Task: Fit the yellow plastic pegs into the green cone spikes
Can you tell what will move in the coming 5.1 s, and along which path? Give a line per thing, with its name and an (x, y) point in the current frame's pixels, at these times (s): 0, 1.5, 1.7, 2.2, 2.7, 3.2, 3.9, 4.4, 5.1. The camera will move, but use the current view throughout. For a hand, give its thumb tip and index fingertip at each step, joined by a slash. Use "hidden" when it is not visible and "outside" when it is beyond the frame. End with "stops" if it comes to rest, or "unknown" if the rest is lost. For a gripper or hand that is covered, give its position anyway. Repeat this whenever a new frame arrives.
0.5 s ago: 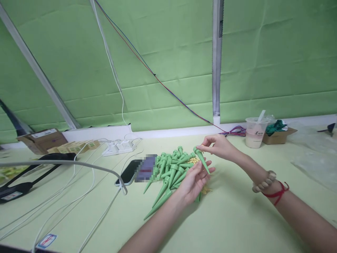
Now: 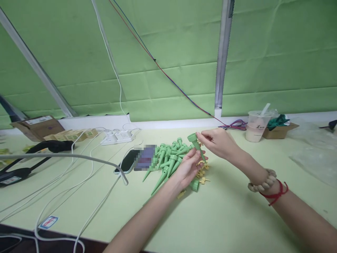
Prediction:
green cone spike: (196, 145) (192, 142) (193, 143) (194, 144) (192, 144) (188, 140) (187, 144) (187, 147) (188, 148)
small yellow plastic peg: (198, 134) (198, 134) (198, 136) (199, 138) (197, 137) (194, 137) (191, 141) stops
left hand: (201, 151)/(201, 150) (196, 147)/(199, 142) (197, 147)/(200, 143) (197, 147)/(200, 146) (199, 150)/(200, 154) (192, 145)/(194, 142) (194, 145)/(195, 146) (194, 146)/(194, 154) (195, 146)/(193, 153)
right hand: (197, 134)/(209, 146) (197, 136)/(200, 139) (198, 136)/(200, 139) (198, 138)/(199, 142) (196, 137)/(197, 147) (191, 139)/(195, 141) (192, 140)/(193, 142) (190, 144)/(194, 146) (191, 141)/(191, 142)

